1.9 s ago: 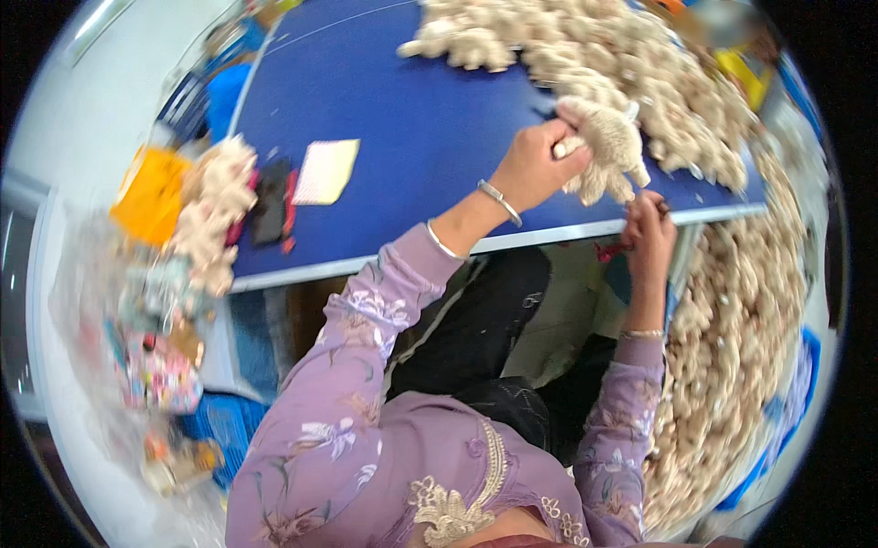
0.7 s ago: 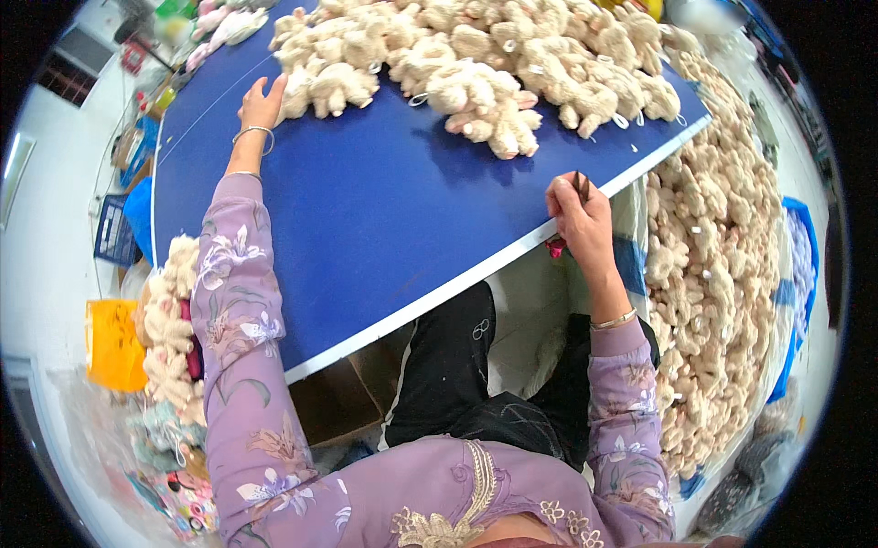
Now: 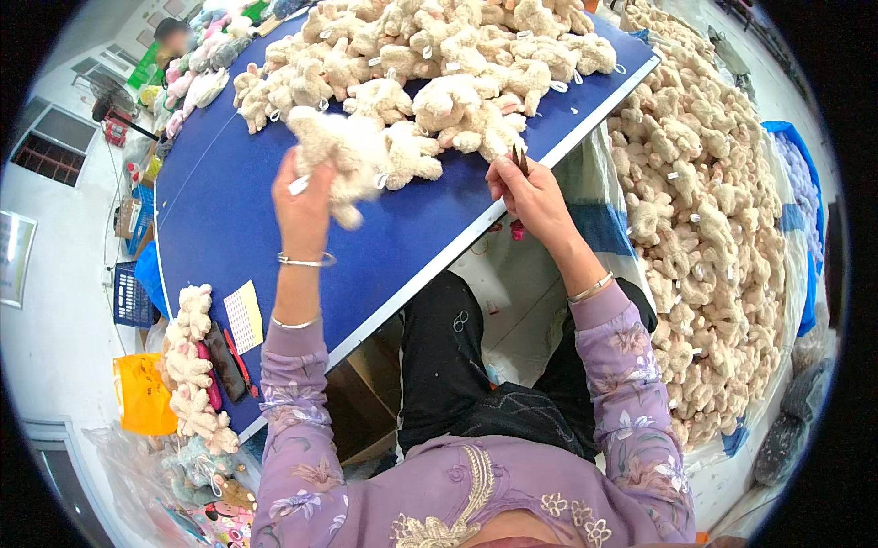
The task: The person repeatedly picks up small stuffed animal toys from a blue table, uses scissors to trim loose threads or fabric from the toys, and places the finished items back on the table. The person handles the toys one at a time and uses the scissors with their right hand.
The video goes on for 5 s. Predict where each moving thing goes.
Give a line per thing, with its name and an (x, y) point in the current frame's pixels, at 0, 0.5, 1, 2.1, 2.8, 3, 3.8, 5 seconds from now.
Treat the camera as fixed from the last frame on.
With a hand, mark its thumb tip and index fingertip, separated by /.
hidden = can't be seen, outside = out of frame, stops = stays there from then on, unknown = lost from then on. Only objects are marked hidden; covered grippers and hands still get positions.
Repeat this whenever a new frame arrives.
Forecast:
small thread snips with pink ribbon: (520, 162) (568, 167) (527, 213) (558, 188) (524, 183) (531, 178) (574, 159) (522, 192)
cream plush bunny: (338, 159) (493, 171) (488, 167) (484, 183) (474, 170) (478, 167) hidden hidden
cream plush bunny: (407, 153) (407, 153) (407, 153) (407, 153) (407, 153) (407, 153) (398, 145) (438, 172)
left hand: (330, 161)/(330, 146) (457, 168)/(470, 151) (451, 159)/(472, 153) (461, 173)/(456, 164) (435, 160)/(443, 144) (446, 160)/(454, 147) (402, 161)/(377, 136) (428, 154)/(434, 145)
right hand: (499, 160)/(490, 183) (533, 170)/(533, 164) (508, 206)/(507, 186) (548, 154)/(532, 163) (490, 203)/(485, 178) (493, 201)/(490, 173) (547, 160)/(542, 162) (484, 198)/(486, 178)

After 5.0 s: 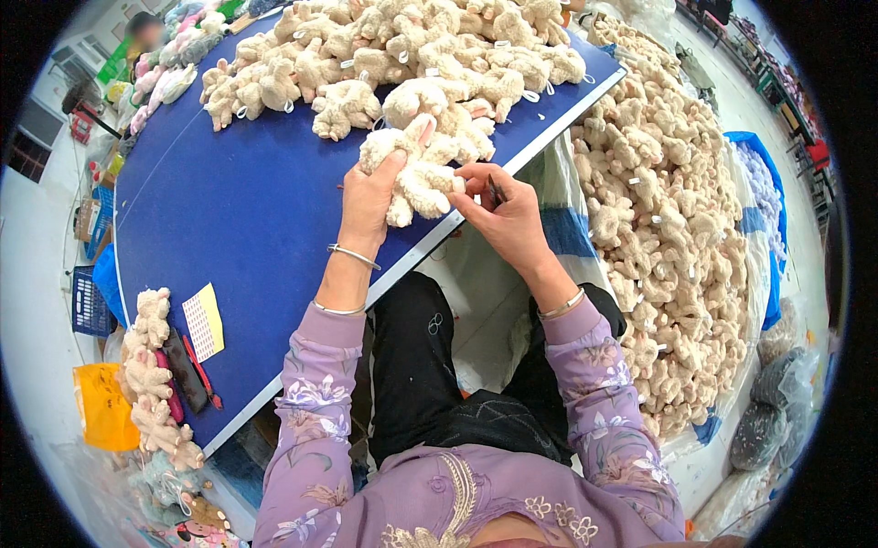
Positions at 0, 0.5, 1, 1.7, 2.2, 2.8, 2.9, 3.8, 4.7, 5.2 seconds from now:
small thread snips with pink ribbon: (494, 192) (489, 208) hidden hidden (489, 167) hidden hidden hidden hidden (469, 138)
cream plush bunny: (417, 103) (417, 103) (417, 103) (417, 103) (423, 111) (392, 151) (393, 150) (400, 141) (586, 82) hidden
cream plush bunny: (412, 170) (410, 169) (431, 175) (786, 103) hidden hidden hidden hidden hidden hidden
cream plush bunny: (465, 136) (465, 136) (465, 136) (465, 136) (465, 136) (465, 136) (465, 136) (465, 136) (465, 136) (427, 116)
left hand: (401, 152)/(406, 145) (396, 146)/(408, 145) (415, 151)/(428, 149) (372, 133)/(400, 151) (401, 142)/(406, 149) (383, 148)/(393, 131) (378, 146)/(391, 130) (403, 152)/(398, 127) (364, 133)/(395, 131) (392, 142)/(412, 148)
right hand: (456, 196)/(458, 177) (451, 204)/(459, 179) (490, 175)/(492, 172) (596, 123)/(578, 101) (467, 168)/(477, 154) (478, 154)/(489, 119) (507, 132)/(534, 99) (448, 177)/(464, 163) (618, 117)/(597, 118) (456, 142)/(464, 126)

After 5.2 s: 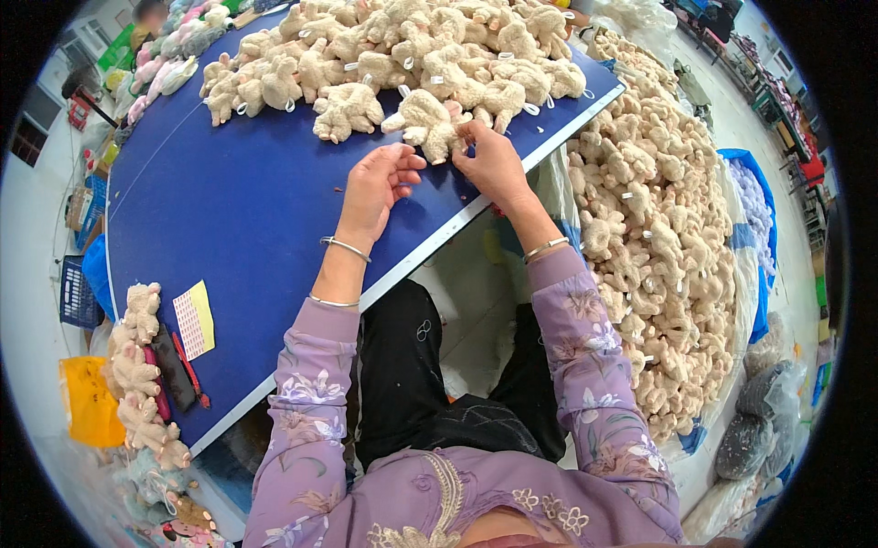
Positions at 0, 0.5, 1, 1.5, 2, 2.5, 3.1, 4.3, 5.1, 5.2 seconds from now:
small thread snips with pink ribbon: (468, 147) (471, 165) (495, 157) (449, 182) (520, 148) (499, 161) (517, 159) (482, 165) (476, 181) (494, 160)
cream plush bunny: (428, 123) (386, 146) (371, 151) (379, 147) (401, 151) (434, 151) (456, 145) hidden hidden hidden
cream plush bunny: (347, 111) (347, 111) (347, 111) (347, 111) (347, 111) (347, 111) (347, 111) (413, 144) stops
left hand: (392, 147)/(411, 154) (399, 149)/(406, 128) (382, 147)/(384, 142) (404, 153)/(392, 140) (413, 164)/(422, 136) (409, 153)/(408, 148) (417, 156)/(417, 148) (397, 148)/(409, 140) (416, 163)/(415, 146) (418, 164)/(416, 145)
right hand: (455, 150)/(463, 134) (433, 175)/(438, 163) (453, 151)/(468, 122) (420, 181)/(434, 180) (485, 140)/(477, 139) (468, 161)/(469, 164) (487, 163)/(480, 155) (462, 166)/(454, 169) (452, 175)/(465, 168) (464, 164)/(473, 164)

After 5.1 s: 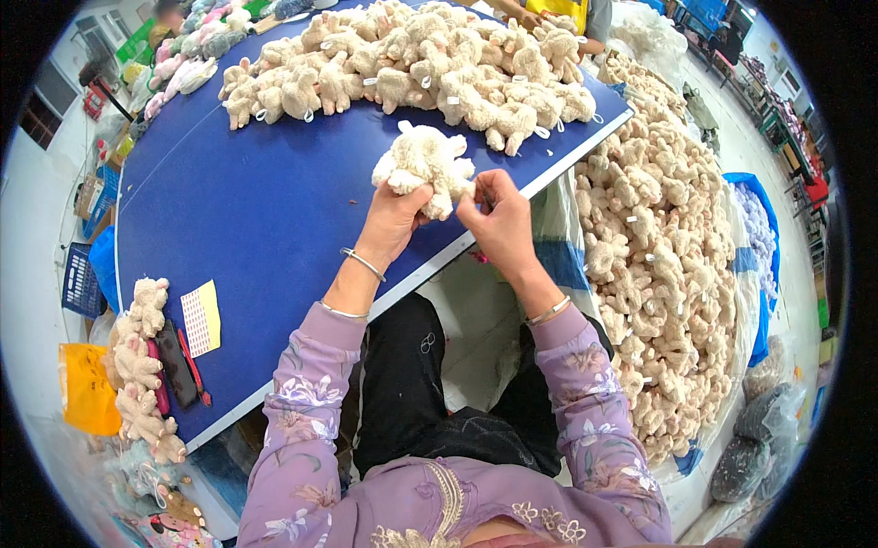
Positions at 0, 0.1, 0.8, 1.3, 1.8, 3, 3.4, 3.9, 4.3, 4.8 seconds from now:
small thread snips with pink ribbon: (486, 201) (504, 182) (451, 233) (501, 182) (507, 182) (562, 141) (518, 157) (505, 186) (511, 181) (519, 188)
cream plush bunny: (425, 166) (425, 163) (410, 161) (434, 174) (458, 181) hidden hidden hidden hidden hidden
cream plush bunny: (510, 125) (510, 125) (510, 125) (510, 125) (510, 125) (487, 173) (433, 186) (437, 187) (432, 182) (443, 188)
left hand: (429, 181)/(428, 164) (432, 182)/(429, 163) (416, 168)/(412, 151) (421, 184)/(429, 159) (429, 171)/(420, 167) (428, 180)/(455, 171) (426, 185)/(436, 169) (426, 182)/(427, 161) (415, 174)/(419, 154) (448, 206)/(438, 161)
right hand: (463, 195)/(476, 188) (475, 185)/(484, 185) (433, 225)/(449, 217) (475, 181)/(470, 180) (486, 178)/(481, 181) (534, 138)/(528, 155) (500, 148)/(480, 164) (470, 195)/(470, 190) (475, 191)/(474, 184) (488, 195)/(490, 179)

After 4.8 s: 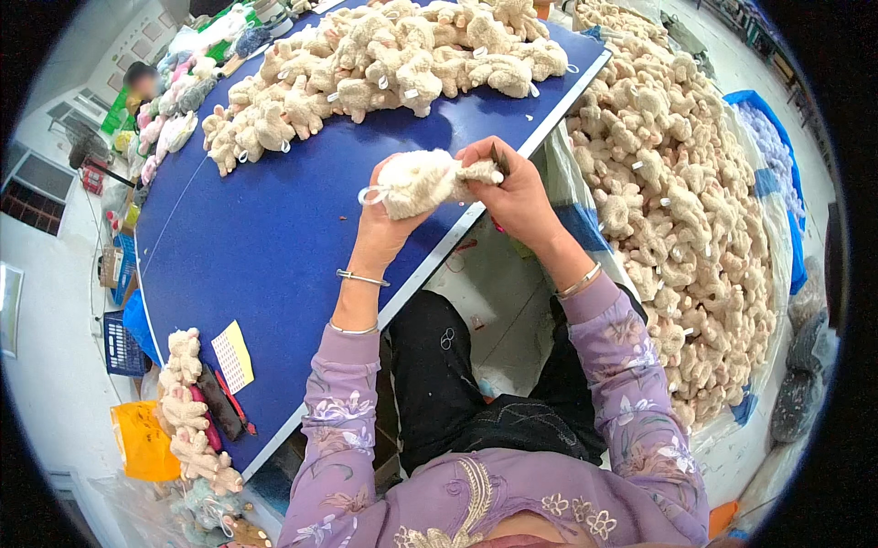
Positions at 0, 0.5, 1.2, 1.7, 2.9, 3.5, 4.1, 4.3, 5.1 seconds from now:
small thread snips with pink ribbon: (498, 164) (500, 185) (495, 174) (512, 158) (509, 165) (506, 168) (501, 153) (497, 158) (498, 181)
cream plush bunny: (424, 182) (407, 185) (408, 185) (426, 180) (450, 144) (451, 143) hidden hidden hidden
cream plush bunny: hidden hidden hidden hidden hidden hidden (269, 126) (269, 126) (322, 176)
cream plush bunny: hidden hidden hidden hidden hidden hidden (303, 108) (303, 108) (357, 135)
left hand: (434, 199)/(412, 158) (393, 184)/(392, 164) (390, 187)/(392, 175) (414, 181)/(415, 167) (425, 180)/(421, 173) (427, 186)/(424, 181) (361, 132)/(365, 136) (230, 126)/(224, 131) (275, 128)/(263, 127)
right hand: (468, 179)/(465, 162) (460, 191)/(460, 171) (458, 191)/(455, 181) (484, 162)/(471, 159) (471, 173)/(471, 164) (470, 175)/(469, 164) (482, 151)/(473, 157) (480, 154)/(471, 163) (484, 170)/(478, 175)

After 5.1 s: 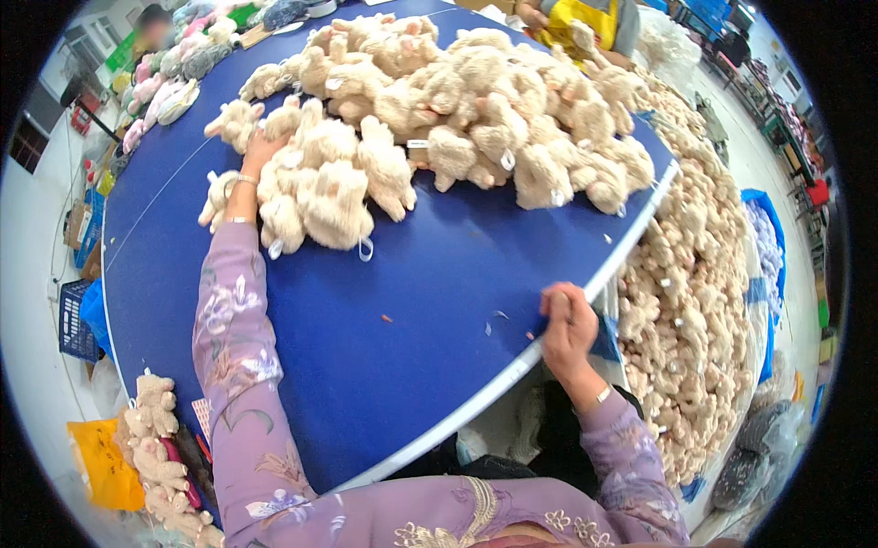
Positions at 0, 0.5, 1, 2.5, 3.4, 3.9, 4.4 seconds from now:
small thread snips with pink ribbon: (568, 310) (556, 293) (563, 303) (559, 272) (606, 345) (619, 316) (603, 310)
cream plush bunny: hidden hidden hidden (504, 272) (534, 349) (537, 347) (544, 356)
cream plush bunny: (219, 199) (252, 248) stops
cream plush bunny: hidden (282, 265) (290, 283) stops
cream plush bunny: (284, 212) (366, 286) (392, 322) stops
cream plush bunny: (338, 208) (426, 343) (499, 385) (438, 341) stops
cream plush bunny: (318, 144) (417, 221) (431, 256) stops
cream plush bunny: (244, 123) (369, 160) (375, 179) stops
cream plush bunny: hidden (460, 274) (529, 311) (507, 233) stops
cream plush bunny: (387, 169) (501, 209) (598, 275) stops
left hand: (294, 134)/(277, 127) (361, 167)/(310, 158) (503, 373)/(496, 329) (526, 353)/(516, 352) (531, 359)/(536, 334) (533, 356)/(525, 323) (521, 336)/(520, 337)
right hand: (557, 294)/(547, 295) (553, 287)/(538, 290) (548, 313)/(546, 296) (543, 280)/(540, 260) (582, 351)/(580, 327) (599, 319)/(584, 318) (581, 328)/(572, 317)

